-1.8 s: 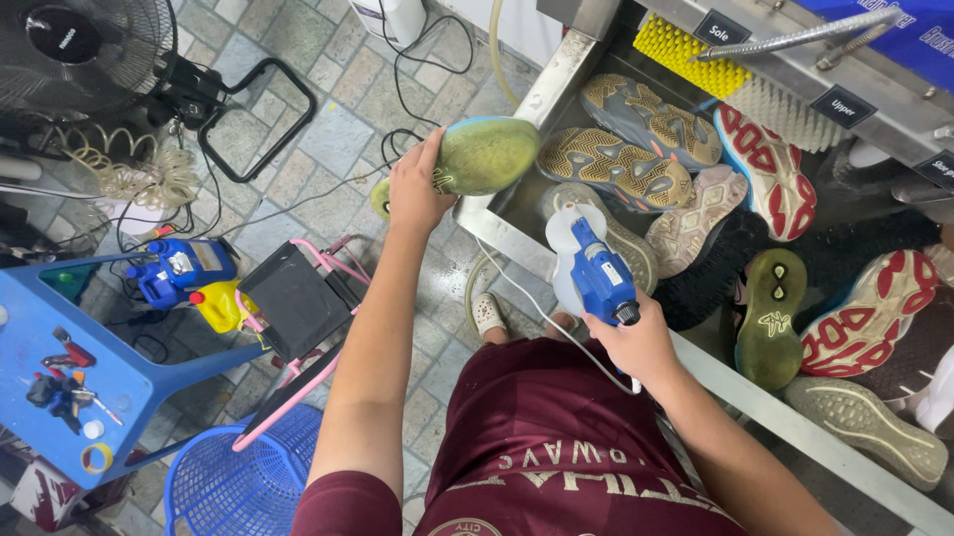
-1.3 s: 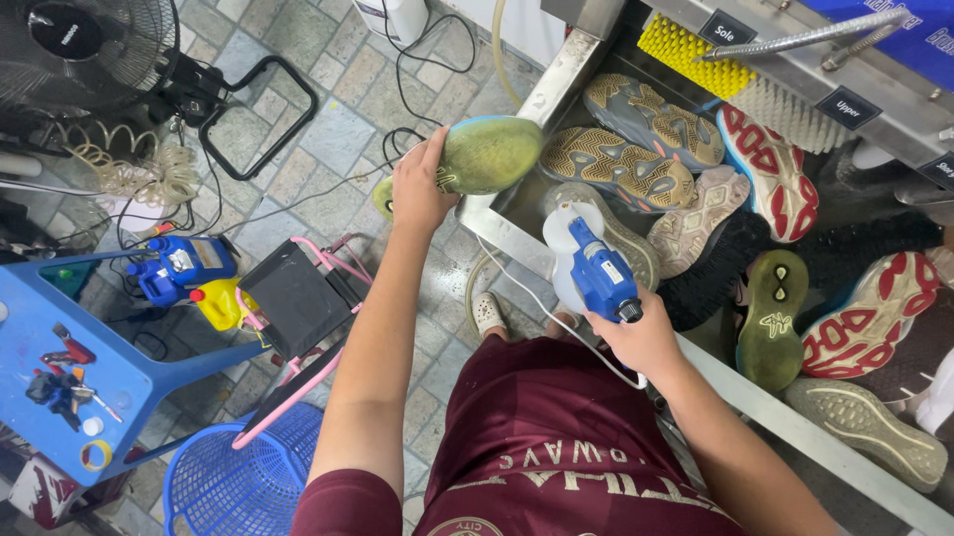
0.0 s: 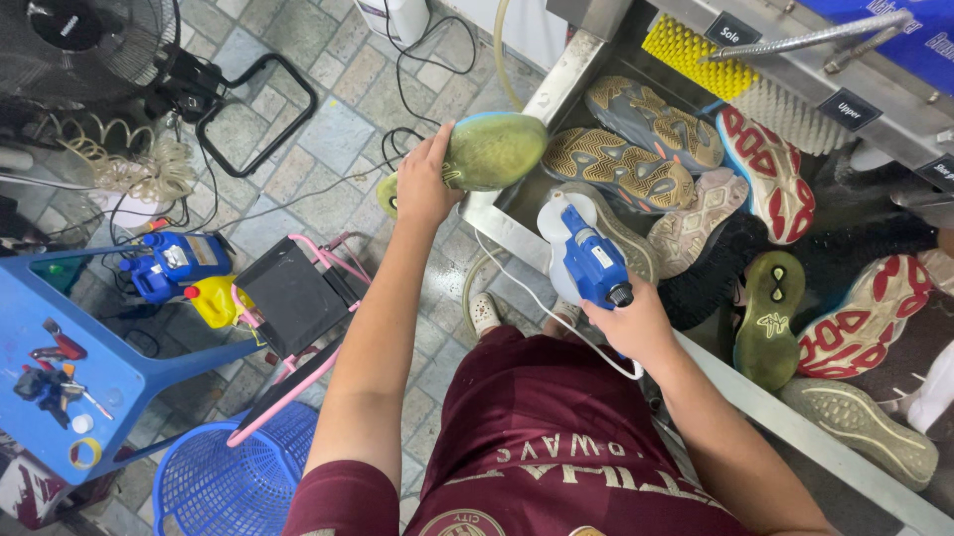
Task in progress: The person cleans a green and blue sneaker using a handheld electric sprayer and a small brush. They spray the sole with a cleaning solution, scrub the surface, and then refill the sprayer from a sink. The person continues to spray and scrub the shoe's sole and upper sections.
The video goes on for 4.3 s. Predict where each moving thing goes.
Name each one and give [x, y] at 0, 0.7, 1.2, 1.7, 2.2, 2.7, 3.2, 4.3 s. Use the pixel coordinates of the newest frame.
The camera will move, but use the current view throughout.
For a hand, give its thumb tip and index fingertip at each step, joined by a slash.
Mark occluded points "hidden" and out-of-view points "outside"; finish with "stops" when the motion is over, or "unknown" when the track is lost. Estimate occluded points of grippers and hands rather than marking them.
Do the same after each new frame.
right hand: [585, 305]/[593, 292] [585, 301]/[593, 283] [584, 301]/[595, 271] stops

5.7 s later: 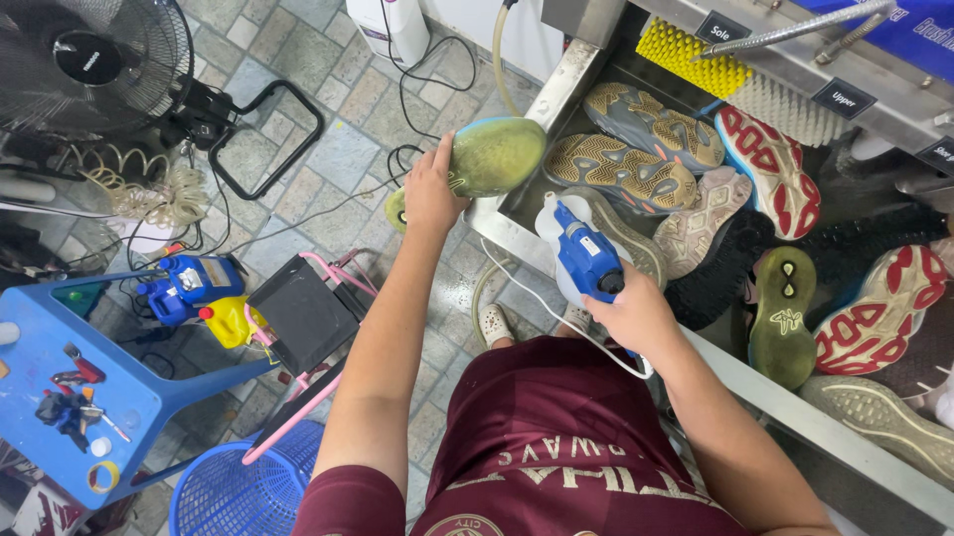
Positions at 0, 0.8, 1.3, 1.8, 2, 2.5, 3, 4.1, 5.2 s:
green and blue sneaker: [468, 167] [467, 168] [466, 170] [467, 170] [465, 170] [467, 171] [467, 169] [463, 218] [468, 218]
blue electric sprayer with white bottle: [584, 255] [583, 252] [585, 257] [579, 258] [581, 257] [587, 255] [591, 259] [635, 248] [624, 254]
left hand: [466, 202]/[447, 133] [464, 205]/[448, 134] [462, 205]/[447, 134] [462, 205]/[447, 135] [462, 205]/[447, 135] [462, 204]/[447, 134] [464, 204]/[449, 135] [472, 246]/[449, 174] [489, 232]/[438, 183]
right hand: [586, 299]/[598, 266] [585, 298]/[596, 270] [586, 301]/[598, 268] [582, 302]/[596, 267] [584, 301]/[595, 267] [587, 299]/[599, 273] [588, 302]/[600, 277] [622, 289]/[625, 292] [622, 294]/[626, 286]

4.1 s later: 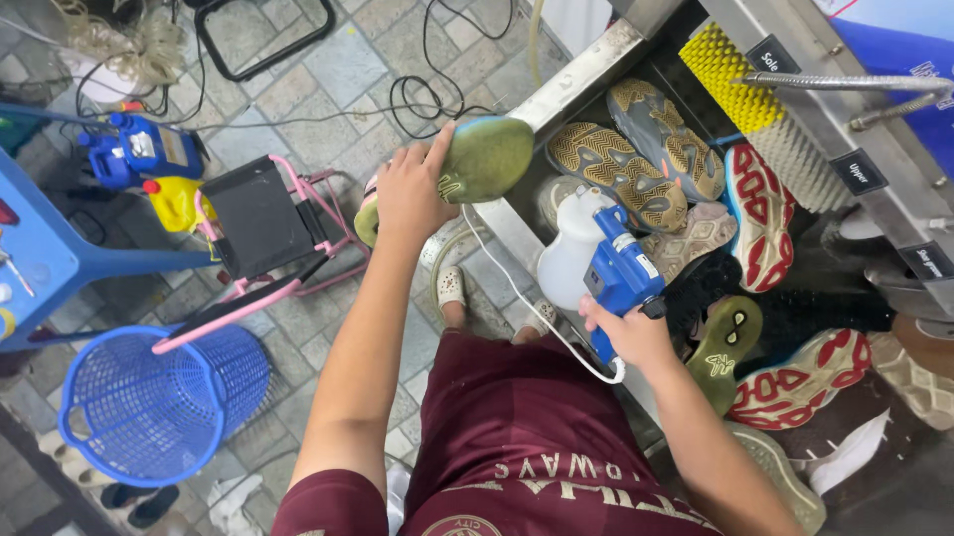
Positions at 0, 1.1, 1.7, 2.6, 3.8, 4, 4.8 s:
blue electric sprayer with white bottle: [613, 264] [601, 266] [599, 259] [595, 258] [603, 258] [602, 257] [596, 249]
left hand: [450, 207]/[451, 121] [472, 198]/[435, 127] stops

